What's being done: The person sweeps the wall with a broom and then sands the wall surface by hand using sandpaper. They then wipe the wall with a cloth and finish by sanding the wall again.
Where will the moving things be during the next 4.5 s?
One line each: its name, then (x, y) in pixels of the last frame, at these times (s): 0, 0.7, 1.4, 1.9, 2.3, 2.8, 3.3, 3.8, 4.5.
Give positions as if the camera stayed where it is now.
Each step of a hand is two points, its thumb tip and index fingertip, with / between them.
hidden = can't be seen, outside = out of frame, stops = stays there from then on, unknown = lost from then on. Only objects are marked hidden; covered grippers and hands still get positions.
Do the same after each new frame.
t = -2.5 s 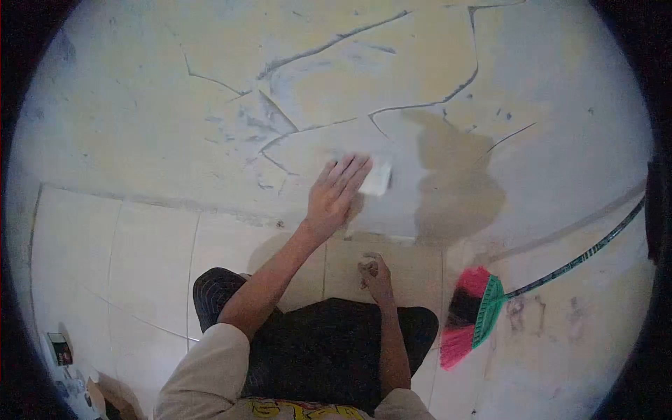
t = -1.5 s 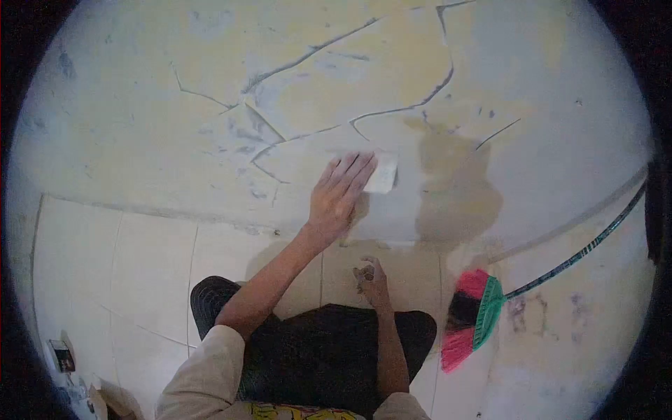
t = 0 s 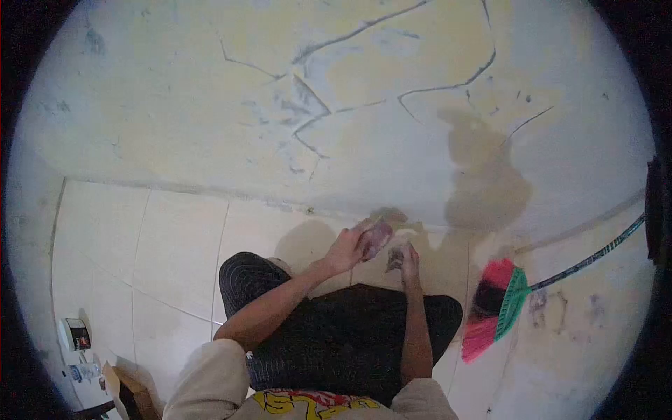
folded sheet of sandpaper: (376, 237) (393, 241) (392, 241) (390, 241) (390, 241) (390, 242) (391, 242) (388, 253) (399, 246)
left hand: (371, 235)/(376, 223) (387, 229)/(388, 223) (385, 230)/(387, 225) (383, 234)/(383, 226) (381, 233)/(385, 221) (382, 234)/(384, 220) (382, 235)/(385, 220) (379, 243)/(385, 228) (390, 244)/(386, 233)
right hand: (405, 240)/(395, 240) (402, 242)/(403, 236) (404, 241)/(406, 236) (402, 242)/(404, 236) (403, 240)/(406, 235) (401, 242)/(404, 235) (401, 243)/(403, 236) (392, 246)/(388, 240) (407, 241)/(398, 242)

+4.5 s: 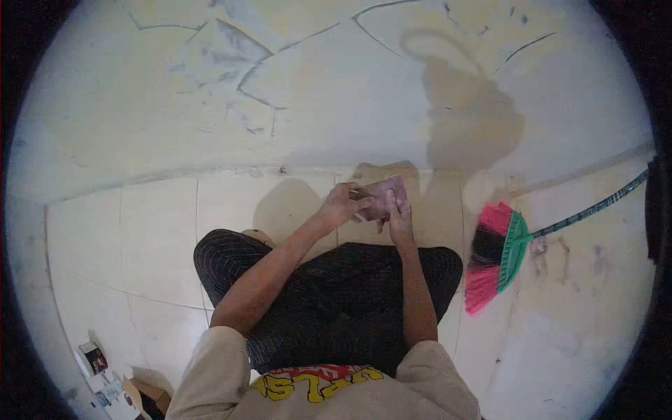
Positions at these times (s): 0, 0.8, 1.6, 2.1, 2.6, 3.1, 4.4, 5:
folded sheet of sandpaper: (382, 198) (432, 192) (404, 38) (418, 37) (381, 68) (369, 68) (424, 72) (439, 71)
right hand: (391, 191)/(381, 194) (424, 181)/(432, 168) (375, 54)/(410, 7) (379, 48)/(427, 8) (351, 86)/(380, 42) (336, 78)/(371, 34) (394, 81)/(415, 38) (412, 76)/(438, 39)

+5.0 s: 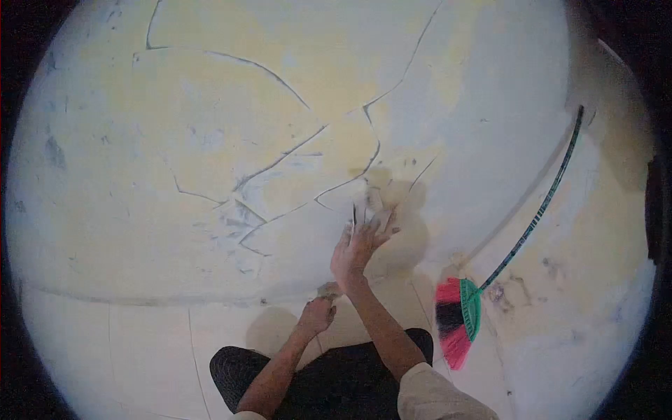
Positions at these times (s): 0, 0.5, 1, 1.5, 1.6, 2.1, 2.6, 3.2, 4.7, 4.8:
folded sheet of sandpaper: (369, 214) (401, 170) (394, 182) (393, 172) (401, 134) (413, 148) (407, 169) (406, 118) (412, 138) (407, 110)
right hand: (353, 221)/(365, 193) (376, 184)/(393, 159) (364, 198)/(381, 160) (370, 192)/(380, 150) (379, 163)/(393, 114) (386, 166)/(397, 125) (385, 178)/(393, 149) (387, 150)/(395, 100) (403, 161)/(392, 114) (398, 145)/(387, 92)

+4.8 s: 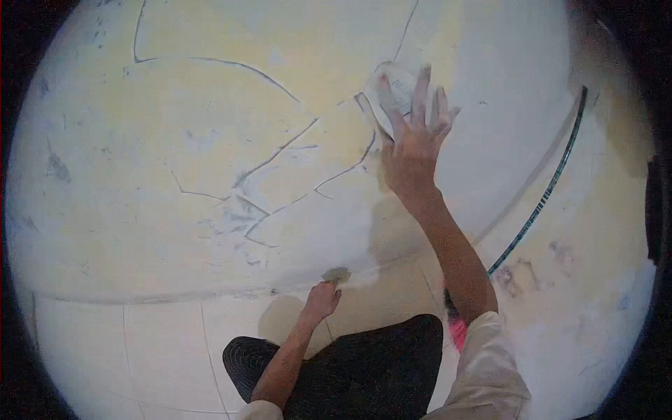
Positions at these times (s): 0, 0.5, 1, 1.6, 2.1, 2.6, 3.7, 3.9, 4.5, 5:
folded sheet of sandpaper: (399, 97) (407, 145) (401, 135) (429, 153) (414, 135) (421, 151) (399, 226) (364, 278) (355, 292) (357, 292)
right hand: (393, 132)/(377, 81) (394, 167)/(382, 128) (401, 156)/(378, 118) (407, 158)/(402, 121) (396, 159)/(392, 119) (408, 165)/(394, 130) (385, 240)/(377, 211) (368, 279)/(369, 275) (365, 284)/(359, 286) (361, 286)/(359, 290)

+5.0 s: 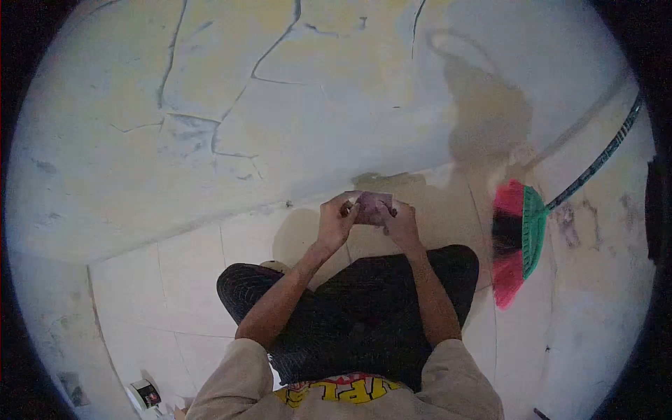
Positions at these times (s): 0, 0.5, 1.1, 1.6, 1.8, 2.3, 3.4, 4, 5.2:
folded sheet of sandpaper: (373, 208) (361, 207) (370, 227) (370, 221) (371, 218) (375, 198) (376, 197) (375, 193) (398, 187)
left hand: (358, 205)/(358, 188) (352, 206)/(362, 188) (357, 215)/(356, 206) (352, 214)/(351, 214) (356, 212)/(353, 211) (364, 192)/(360, 197) (360, 194)/(358, 195) (360, 189)/(357, 190) (385, 182)/(387, 178)
right hand: (379, 200)/(379, 205) (383, 211)/(391, 205) (374, 218)/(382, 214) (374, 213)/(378, 212) (383, 209)/(388, 206) (386, 187)/(394, 188) (388, 186)/(398, 181) (388, 182)/(395, 183) (407, 184)/(402, 184)

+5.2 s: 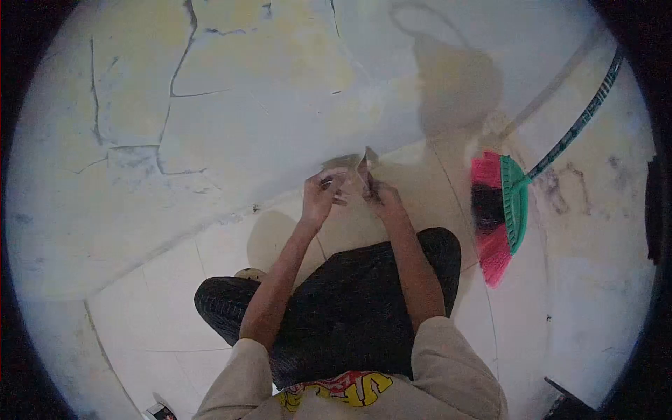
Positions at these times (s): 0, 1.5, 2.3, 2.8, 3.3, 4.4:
folded sheet of sandpaper: (364, 174) (379, 170) (376, 173) (400, 160) (403, 159) (407, 158)
left hand: (343, 174)/(346, 169) (314, 203)/(312, 197) (315, 205)/(312, 198) (315, 202)/(313, 196) (317, 203)/(312, 194) (314, 200)/(309, 189)
right hand: (373, 170)/(368, 170) (372, 167)/(379, 158) (375, 165)/(382, 158) (396, 158)/(402, 155) (396, 154)/(408, 156) (402, 154)/(410, 149)

